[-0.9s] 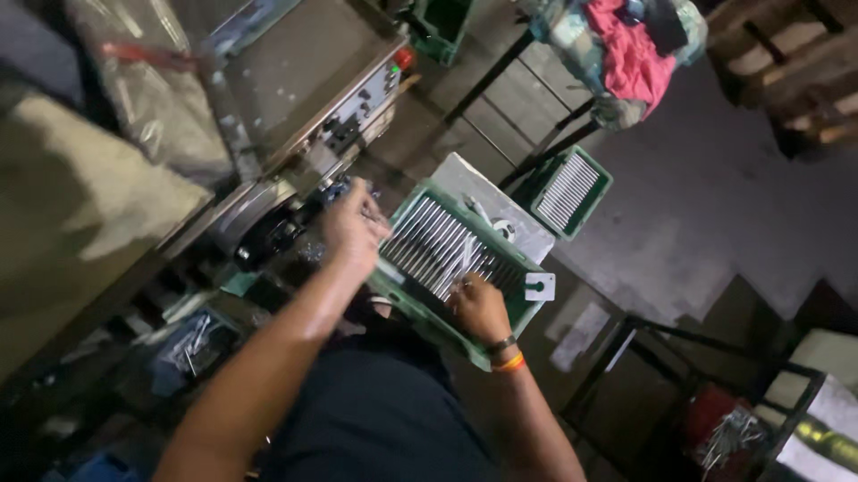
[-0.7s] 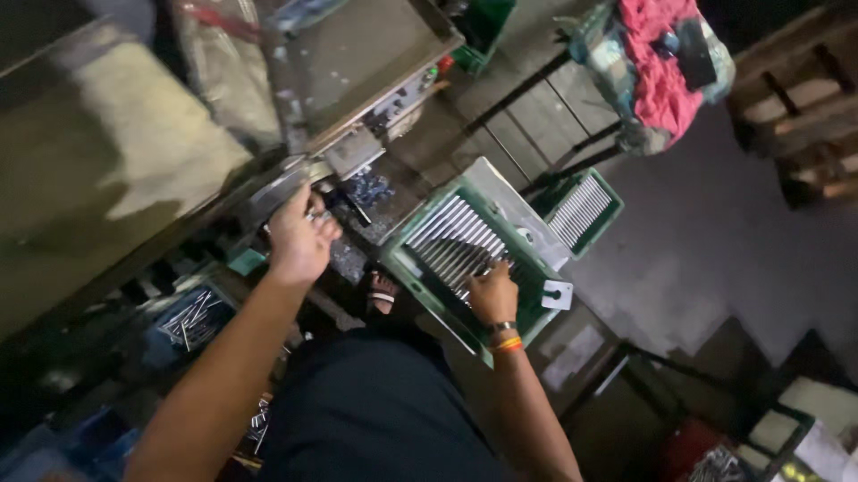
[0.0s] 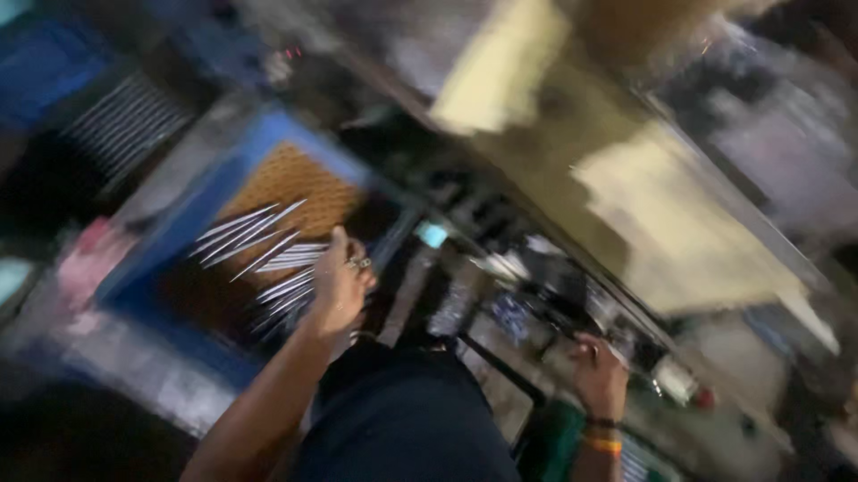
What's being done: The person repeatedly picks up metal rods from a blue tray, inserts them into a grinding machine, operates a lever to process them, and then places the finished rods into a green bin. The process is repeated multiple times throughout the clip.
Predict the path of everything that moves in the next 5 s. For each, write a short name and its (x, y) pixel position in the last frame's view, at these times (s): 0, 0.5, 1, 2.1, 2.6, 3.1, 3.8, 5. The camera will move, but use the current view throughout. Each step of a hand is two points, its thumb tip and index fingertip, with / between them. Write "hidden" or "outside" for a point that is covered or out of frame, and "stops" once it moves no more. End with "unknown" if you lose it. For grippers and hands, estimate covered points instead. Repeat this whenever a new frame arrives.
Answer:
small metal clamp: (359, 262) (244, 298) (301, 261) hidden hidden hidden hidden hidden
steel rod: hidden hidden (317, 260) (442, 286) hidden hidden hidden (658, 67)
black handwheel with crank: hidden hidden hidden (366, 136) (366, 136) (397, 137) (389, 142) (391, 146)
left hand: (336, 230)/(355, 257) (232, 299)/(242, 285) (300, 254)/(318, 254) (433, 287)/(421, 295) (400, 175)/(397, 192) (390, 171)/(374, 182) (361, 172)/(350, 196) (664, 18)/(644, 30)
right hand: (580, 346)/(580, 337) (329, 247)/(334, 245) (349, 268)/(327, 257) (453, 267)/(452, 277) (578, 288)/(566, 306) (623, 375)/(623, 390) (604, 367)/(604, 384) (852, 325)/outside

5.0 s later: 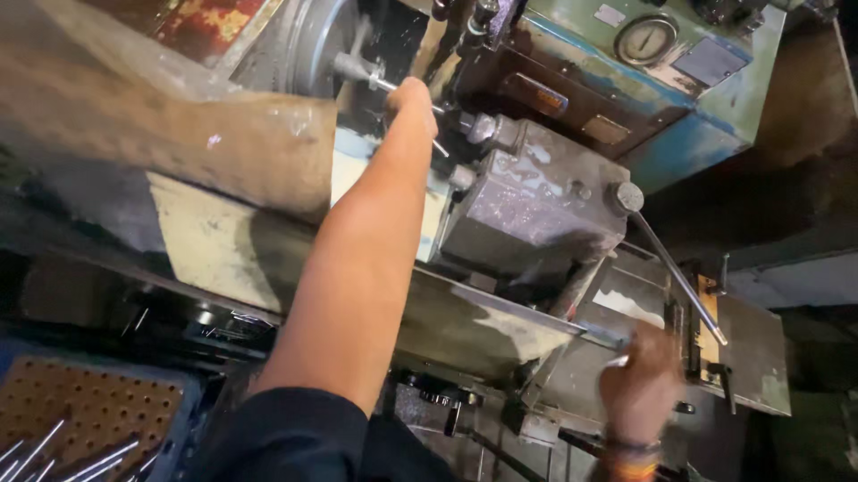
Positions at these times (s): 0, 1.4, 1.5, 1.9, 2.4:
steel rod: (437, 145) (421, 108) (418, 110) (411, 107) hidden
long metal lever: (677, 274) (658, 262) stops
left hand: (420, 107)/(411, 118) (383, 82)/(390, 78) (381, 82)/(389, 77) (372, 79)/(384, 73) (370, 46)/(385, 57)
right hand: (644, 350)/(640, 324) (669, 319)/(698, 310) (669, 321)/(708, 312) (676, 323)/(728, 317) (517, 458)/(520, 442)

